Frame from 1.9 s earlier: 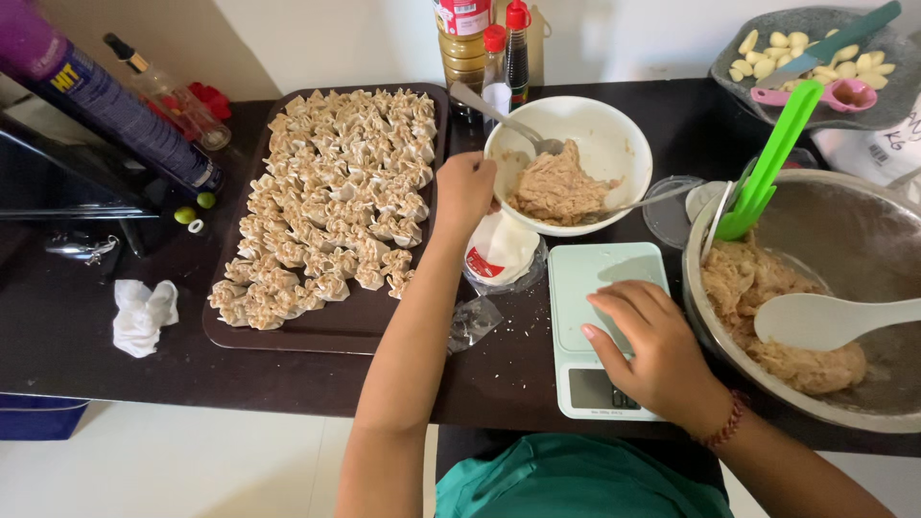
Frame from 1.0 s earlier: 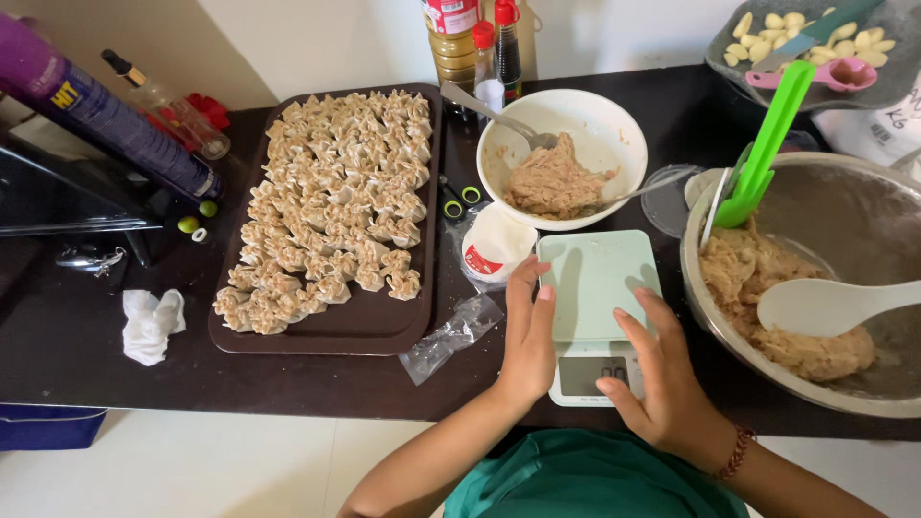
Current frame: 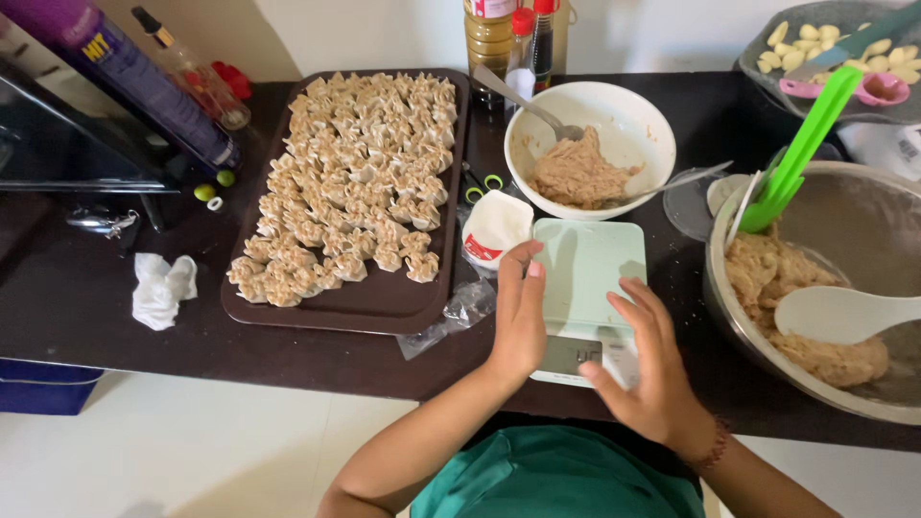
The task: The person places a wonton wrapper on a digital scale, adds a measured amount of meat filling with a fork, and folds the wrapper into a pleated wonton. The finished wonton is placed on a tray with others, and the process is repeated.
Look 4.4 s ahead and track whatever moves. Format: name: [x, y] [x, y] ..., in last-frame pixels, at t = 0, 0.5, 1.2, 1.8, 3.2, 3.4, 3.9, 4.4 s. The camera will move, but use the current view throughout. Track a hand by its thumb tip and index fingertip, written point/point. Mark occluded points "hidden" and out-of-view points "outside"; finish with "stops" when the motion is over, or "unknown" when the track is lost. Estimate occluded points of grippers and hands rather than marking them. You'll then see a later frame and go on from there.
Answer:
round white wonton wrapper: hidden hidden [541, 207] [525, 185] [538, 216] [540, 214] [513, 202] [532, 240]
metal fork: [666, 187] [666, 187] [666, 187] [666, 187] [598, 197] [598, 188] [587, 180] [589, 184]
left hand: [532, 267]/[539, 248] [503, 187]/[505, 189] [507, 186]/[514, 184] [506, 177]/[513, 173] [514, 204]/[525, 196] [515, 202]/[527, 195] [500, 184]/[508, 182] [521, 215]/[529, 224]
right hand: [588, 365]/[612, 298] [548, 250]/[535, 237] [575, 225]/[584, 193] [645, 196]/[690, 188] [630, 190]/[608, 198] [639, 182]/[617, 190] [619, 181]/[601, 184] [622, 189]/[603, 192]

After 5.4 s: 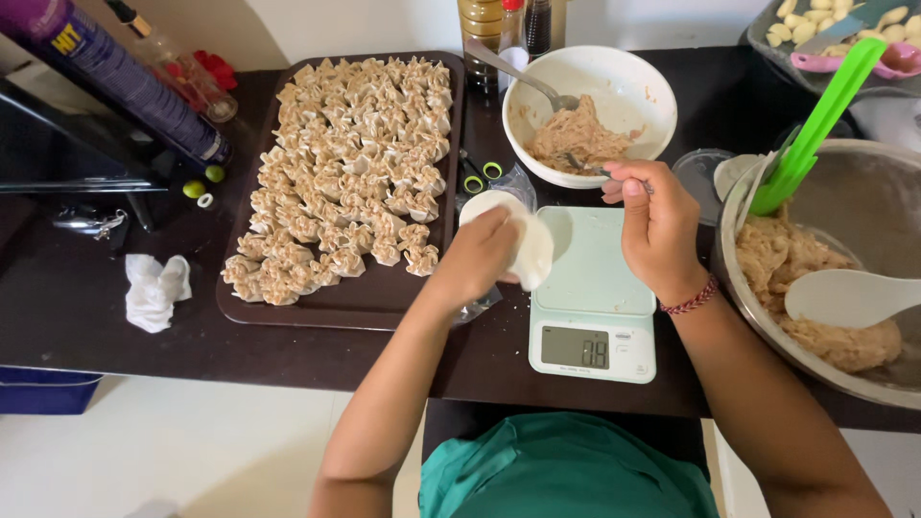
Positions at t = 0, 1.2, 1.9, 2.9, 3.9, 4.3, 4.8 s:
round white wonton wrapper: [530, 250] [520, 261] [522, 266] [516, 150] [504, 202] [511, 203] [504, 189]
metal fork: [600, 171] [603, 170] [605, 169] [604, 169] [601, 157] [607, 158] [624, 123]
left hand: [512, 224]/[517, 221] [498, 247]/[512, 240] [500, 253]/[519, 251] [486, 139]/[500, 136] [497, 183]/[503, 170] [501, 189]/[512, 173] [477, 179]/[482, 174]
right hand: [636, 176]/[615, 179] [639, 176]/[617, 178] [644, 170]/[622, 177] [646, 171]/[621, 173] [643, 148]/[618, 157] [666, 149]/[650, 152] [682, 138]/[663, 132]

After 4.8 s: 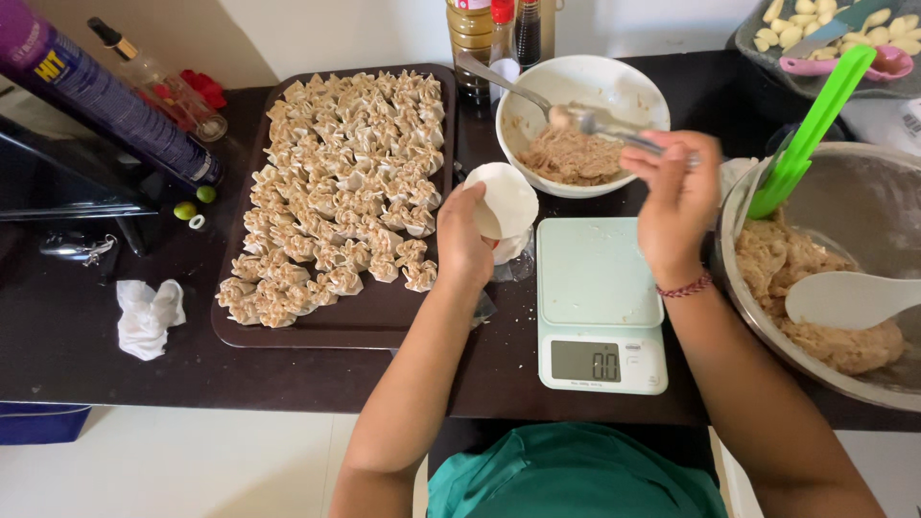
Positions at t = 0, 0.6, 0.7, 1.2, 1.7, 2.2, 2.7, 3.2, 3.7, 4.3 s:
round white wonton wrapper: [502, 201] [509, 210] [510, 210] [518, 199] [536, 198] [550, 204] [544, 200] [589, 266] [598, 284] [598, 284]
metal fork: [622, 135] [599, 165] [602, 165] [650, 145] [618, 226] [611, 258] [636, 273] [721, 269] [713, 322] [711, 323]
left hand: [474, 193]/[479, 187] [502, 183]/[504, 173] [503, 183]/[507, 174] [485, 185]/[499, 183] [496, 181]/[524, 171] [509, 189]/[547, 181] [501, 191]/[533, 179] [580, 227]/[598, 240] [565, 216]/[591, 214] [529, 198]/[548, 205]
right hand: [682, 149]/[662, 143] [653, 160]/[635, 162] [657, 162]/[645, 161] [722, 162]/[699, 162] [678, 266]/[665, 257] [654, 328]/[646, 310] [702, 328]/[685, 315] [798, 366]/[789, 335] [802, 413]/[778, 388] [776, 396]/[790, 383]

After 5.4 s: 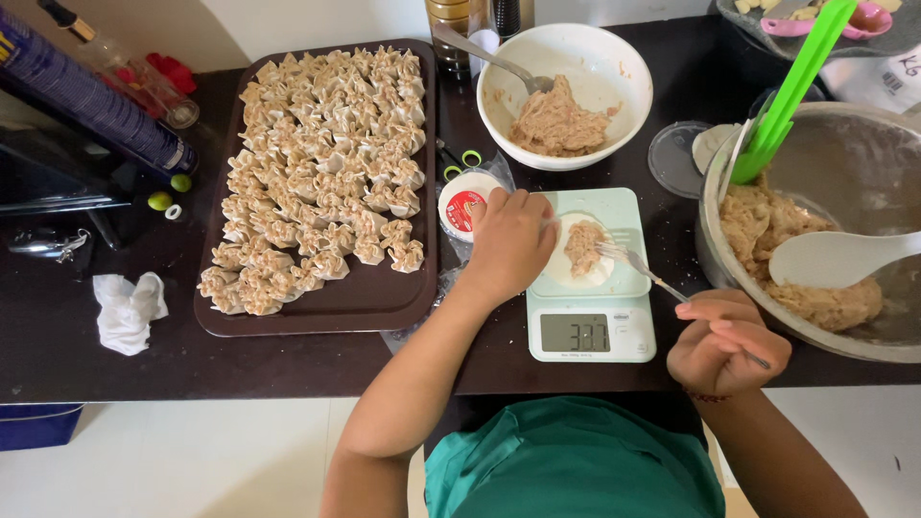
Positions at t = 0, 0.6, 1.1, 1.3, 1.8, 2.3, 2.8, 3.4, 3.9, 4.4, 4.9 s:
round white wonton wrapper: [580, 250] [578, 236] [555, 196] [546, 188] [554, 195] [564, 198] [577, 221] [580, 241] stops
metal fork: [666, 286] [660, 279] [640, 240] [636, 230] [642, 223] [659, 225] [656, 206] [564, 123] [599, 137] [646, 221] [665, 276]
left hand: [552, 224]/[543, 222] [558, 217]/[560, 220] [515, 183]/[535, 175] [507, 179]/[526, 167] [519, 181]/[541, 174] [528, 184]/[546, 186] [553, 199]/[569, 204] [509, 183]/[514, 166] [509, 181]/[520, 172] [547, 196]/[560, 197] [558, 222]/[539, 216]
right hand: [735, 335]/[730, 328] [718, 324]/[714, 313] [703, 300]/[690, 296] [711, 294]/[698, 291] [692, 252]/[691, 243] [723, 256]/[724, 243] [698, 259]/[708, 245] [554, 126]/[562, 126] [620, 135]/[610, 142] [677, 275]/[668, 260] [713, 324]/[703, 313]

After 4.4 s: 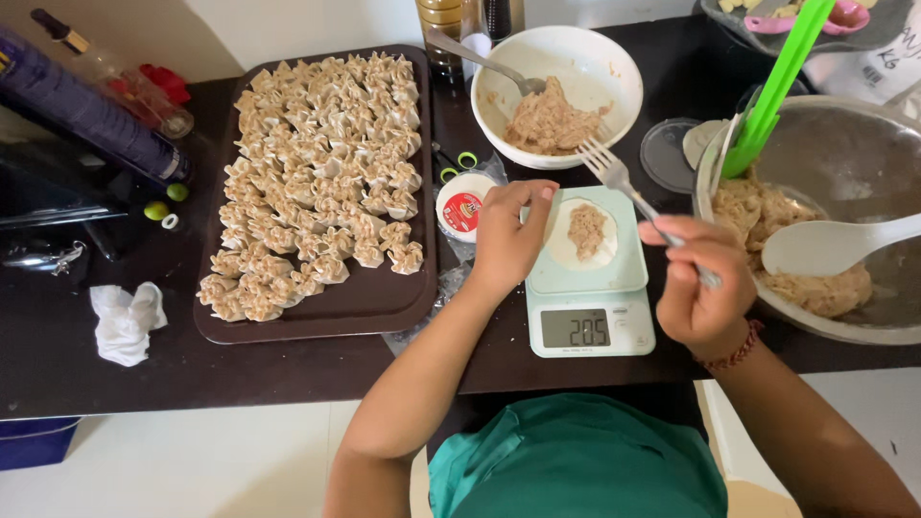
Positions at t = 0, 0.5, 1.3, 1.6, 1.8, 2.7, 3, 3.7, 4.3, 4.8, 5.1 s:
round white wonton wrapper: [581, 235] [581, 235] [586, 233] [585, 235] [578, 223] [518, 166] [513, 166] [530, 172] [512, 167] [530, 178] [520, 174]
metal fork: [645, 210] [664, 264] [658, 264] [658, 263] [658, 261] [583, 205] [595, 213] [586, 211] [594, 211] [624, 189] [640, 188]
left hand: [546, 191]/[558, 191] [556, 218]/[537, 212] [559, 214]/[558, 212] [563, 218]/[570, 193] [558, 211]/[563, 182] [487, 165]/[510, 150] [482, 165]/[505, 153] [489, 171]/[522, 152] [470, 170]/[502, 153] [485, 170]/[517, 154] [473, 167]/[507, 151]
right hand: [677, 262]/[667, 248] [713, 309]/[702, 300] [701, 312]/[676, 296] [706, 309]/[679, 293] [710, 306]/[688, 291] [617, 248]/[611, 241] [627, 255]/[624, 245] [632, 255]/[625, 242] [664, 244]/[643, 229] [695, 213]/[686, 211] [709, 208]/[703, 201]

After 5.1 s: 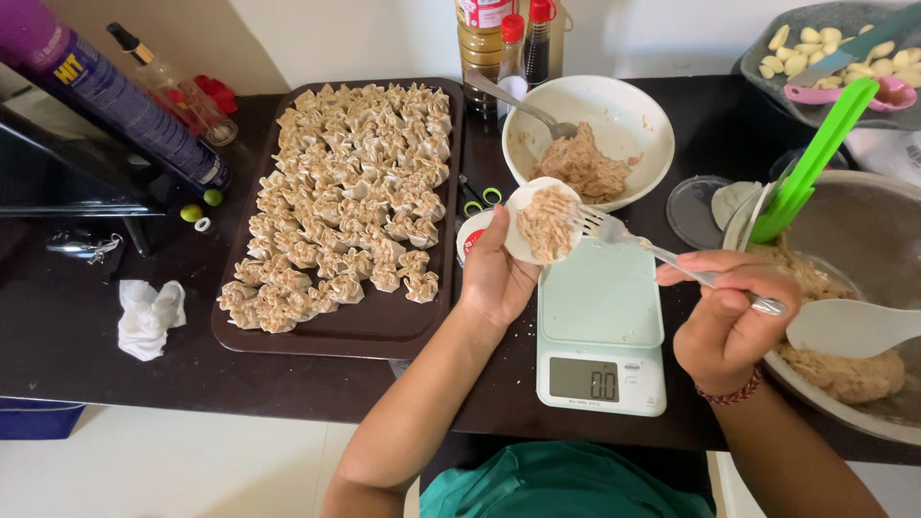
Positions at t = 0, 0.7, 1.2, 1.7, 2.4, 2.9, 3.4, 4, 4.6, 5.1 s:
round white wonton wrapper: [544, 222] [576, 246] [568, 237] [588, 273] [583, 267] [577, 261] [568, 264] [569, 258] [555, 244] [556, 243]
metal fork: [665, 256] [676, 264] [671, 277] [670, 269] [670, 269] [673, 258] [664, 263] [646, 275] [629, 289] [609, 296]
left hand: [498, 209]/[533, 195] [522, 204]/[582, 213] [536, 222]/[565, 223] [553, 235]/[588, 248] [524, 208]/[601, 235] [533, 215]/[579, 224] [539, 230]/[565, 231] [540, 227]/[574, 218] [516, 223]/[544, 217] [518, 220]/[549, 216]
right hand: [736, 288]/[730, 279] [763, 284]/[755, 275] [762, 297]/[750, 287] [766, 281]/[753, 272] [727, 280]/[751, 290] [726, 275]/[749, 280] [708, 280]/[728, 281] [689, 293]/[705, 293] [670, 316]/[691, 312] [647, 329]/[653, 318]

